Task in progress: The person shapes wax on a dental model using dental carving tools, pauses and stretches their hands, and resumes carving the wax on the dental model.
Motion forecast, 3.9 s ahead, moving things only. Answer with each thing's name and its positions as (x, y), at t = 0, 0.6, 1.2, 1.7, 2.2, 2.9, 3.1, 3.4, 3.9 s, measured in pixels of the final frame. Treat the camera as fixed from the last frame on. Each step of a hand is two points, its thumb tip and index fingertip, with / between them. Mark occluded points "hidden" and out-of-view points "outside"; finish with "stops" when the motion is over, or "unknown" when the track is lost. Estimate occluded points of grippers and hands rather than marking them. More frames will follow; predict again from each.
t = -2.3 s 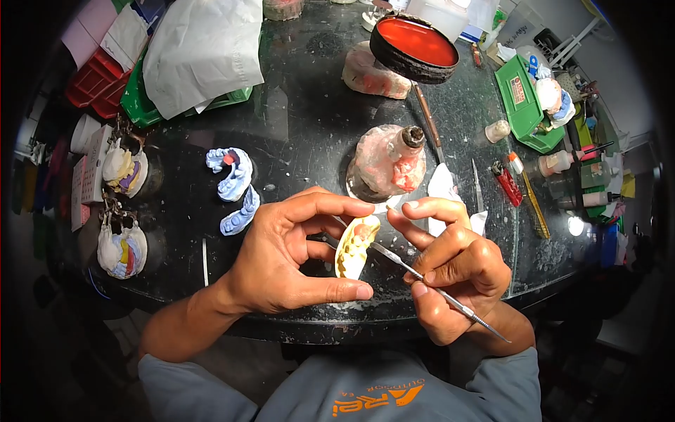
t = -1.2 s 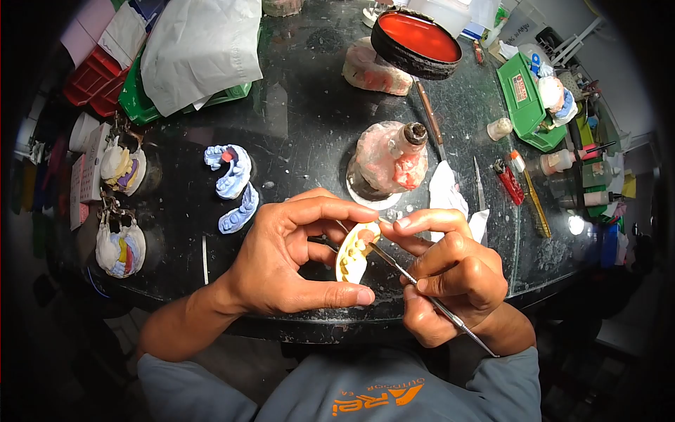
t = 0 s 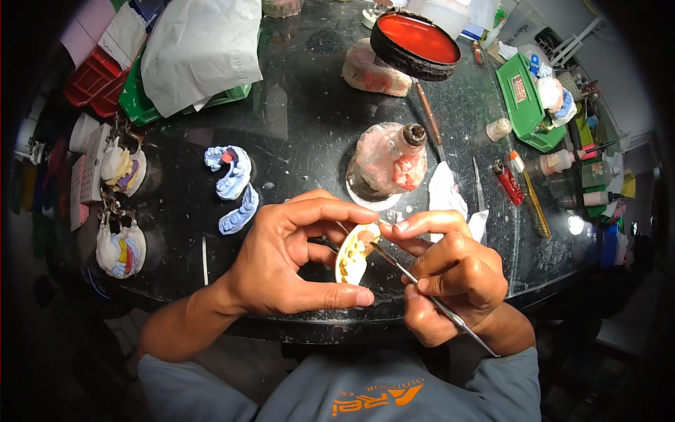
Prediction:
yellow dental model with pink wax: (356, 253) (356, 253) (365, 242) (363, 239) (358, 244) stops
metal wax carving tool: (433, 299) (435, 293) (463, 270) (443, 289) (437, 299) (431, 297) (433, 300) (434, 300) (438, 296)
right hand: (408, 281)/(429, 287) (410, 274)/(428, 278) (432, 247)/(452, 247) (419, 267)/(436, 272) (411, 279)/(430, 287) (405, 277)/(426, 286) (406, 281)/(427, 289) (406, 281)/(430, 290) (412, 278)/(435, 285)

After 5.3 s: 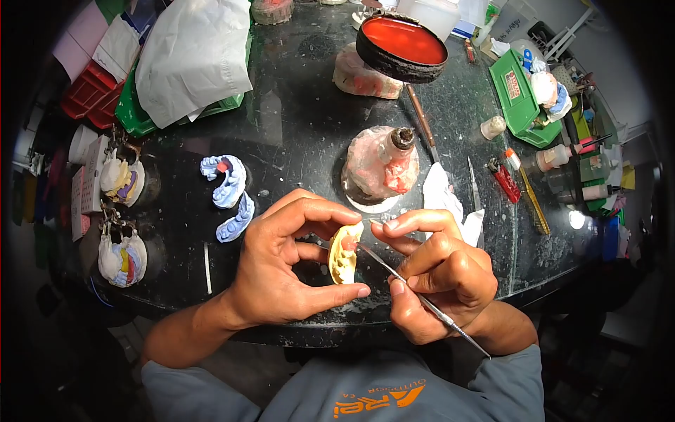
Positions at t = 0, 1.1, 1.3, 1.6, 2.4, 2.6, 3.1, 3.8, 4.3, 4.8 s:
yellow dental model with pink wax: (344, 253) (344, 254) (345, 252) (347, 251) (338, 251) (338, 250) (352, 242) (344, 248) stops
metal wax carving tool: (424, 300) (420, 304) (438, 286) (470, 219) (456, 272) (432, 284) (439, 280) (429, 291) (419, 293) (423, 285)
left hand: (359, 294)/(355, 220) (361, 299)/(357, 222) (361, 297)/(356, 218) (361, 296)/(358, 215) (356, 284)/(349, 219) (362, 285)/(355, 214) (359, 288)/(356, 205) (358, 291)/(341, 210) (359, 290)/(335, 218) (360, 291)/(337, 219)
right hand: (391, 276)/(416, 285) (389, 284)/(416, 292) (404, 260)/(432, 266) (438, 206)/(463, 195) (426, 248)/(448, 248) (411, 266)/(428, 268) (414, 263)/(432, 264) (402, 268)/(421, 275) (391, 274)/(410, 277) (391, 270)/(411, 269)

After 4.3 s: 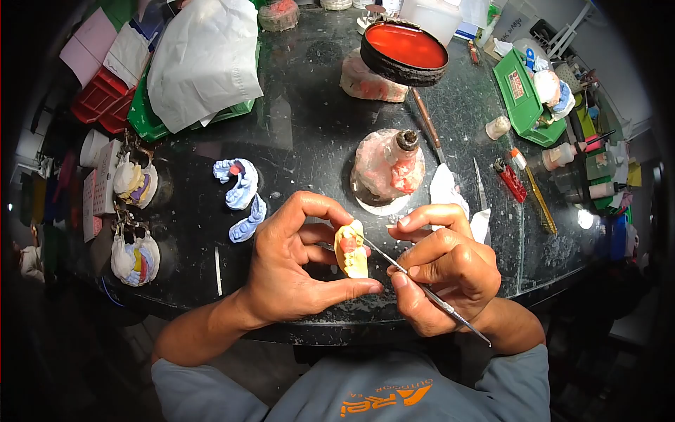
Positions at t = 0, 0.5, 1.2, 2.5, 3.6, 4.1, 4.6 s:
yellow dental model with pink wax: (351, 250) (352, 250) (353, 249) hidden (349, 251) (341, 244) (351, 235)
metal wax carving tool: (425, 289) (429, 281) (473, 217) (439, 272) (422, 274) (455, 265) (462, 215)
right hand: (398, 271)/(416, 274) (398, 267)/(417, 265) (439, 204)/(463, 194) (405, 260)/(426, 263) (389, 263)/(414, 266) (412, 242)/(434, 241) (434, 218)/(454, 188)

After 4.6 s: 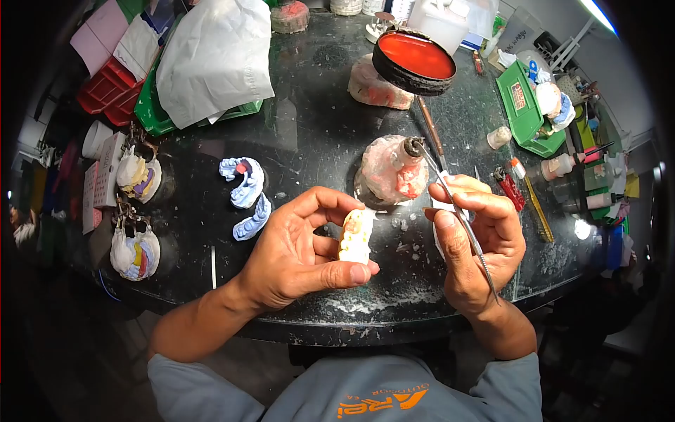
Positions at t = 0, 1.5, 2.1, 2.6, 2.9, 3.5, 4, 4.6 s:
yellow dental model with pink wax: (356, 236) (363, 235) (363, 235) (362, 229) (363, 246) stops
metal wax carving tool: (464, 219) (468, 220) (469, 220) (470, 248) (443, 298) (427, 307) stops
left hand: (365, 273)/(356, 205) (357, 254)/(359, 192) (366, 257)/(356, 192) (360, 254)/(353, 189) (367, 264)/(347, 224) (370, 265)/(346, 248) stops
right hand: (437, 222)/(458, 193) (440, 219)/(459, 190) (443, 218)/(461, 190) (430, 231)/(452, 226) (404, 277)/(430, 280) (397, 292)/(427, 300) (397, 289)/(423, 295) (401, 290)/(424, 295)

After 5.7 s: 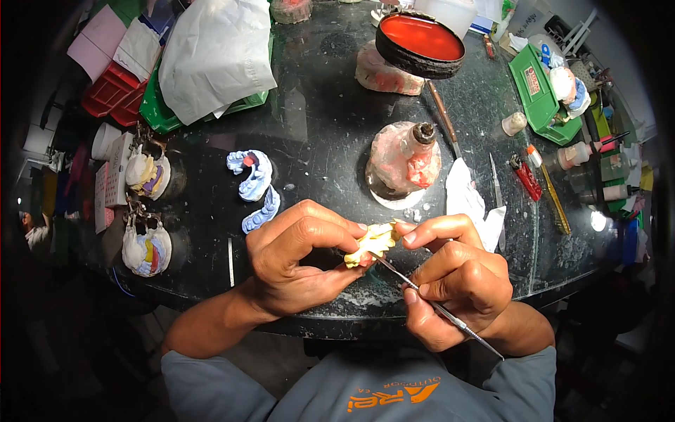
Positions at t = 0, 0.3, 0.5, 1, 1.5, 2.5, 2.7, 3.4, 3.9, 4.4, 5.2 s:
metal wax carving tool: (438, 306) (433, 306) (431, 308) (434, 307) (443, 295) (426, 310) (429, 311) stops
left hand: (374, 256)/(355, 242) (373, 255)/(357, 241) (372, 254)/(358, 240) (371, 252)/(364, 239) (370, 250)/(358, 235) (369, 255)/(341, 255) (370, 256)/(341, 255) (368, 261)/(339, 258) (363, 266)/(338, 268) stops
right hand: (406, 290)/(431, 297) (403, 291)/(427, 297) (403, 295)/(420, 298) (409, 295)/(421, 294) (416, 282)/(435, 283) (403, 296)/(421, 299) (405, 297)/(423, 300) (407, 295)/(426, 302) stops

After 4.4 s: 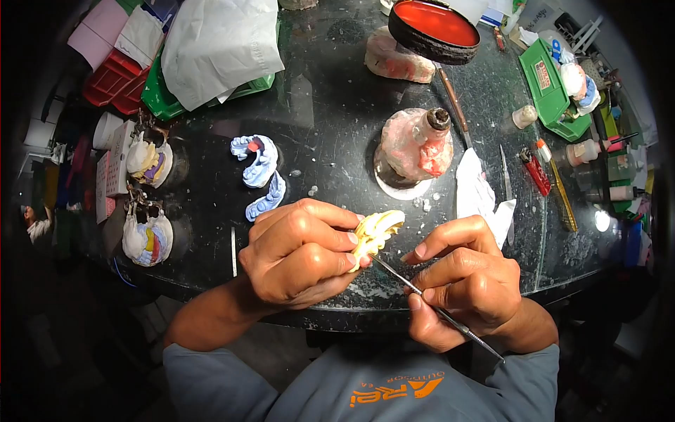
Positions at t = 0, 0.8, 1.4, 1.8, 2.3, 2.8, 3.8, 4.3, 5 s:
metal wax carving tool: (438, 308) (439, 309) (441, 312) (440, 311) (436, 305) (498, 205) (423, 300) (417, 305) (417, 306)
left hand: (370, 255)/(349, 257) (369, 255)/(351, 258) (368, 255)/(347, 257) (369, 256)/(348, 258) (369, 254)/(347, 258) (371, 251)/(342, 256) (366, 247)/(337, 252) stops
right hand: (412, 290)/(435, 300) (414, 291)/(437, 301) (416, 293)/(442, 303) (416, 291)/(441, 301) (411, 289)/(431, 297) (466, 190)/(490, 179) (397, 285)/(415, 289) (396, 291)/(411, 297) (396, 298)/(408, 300)

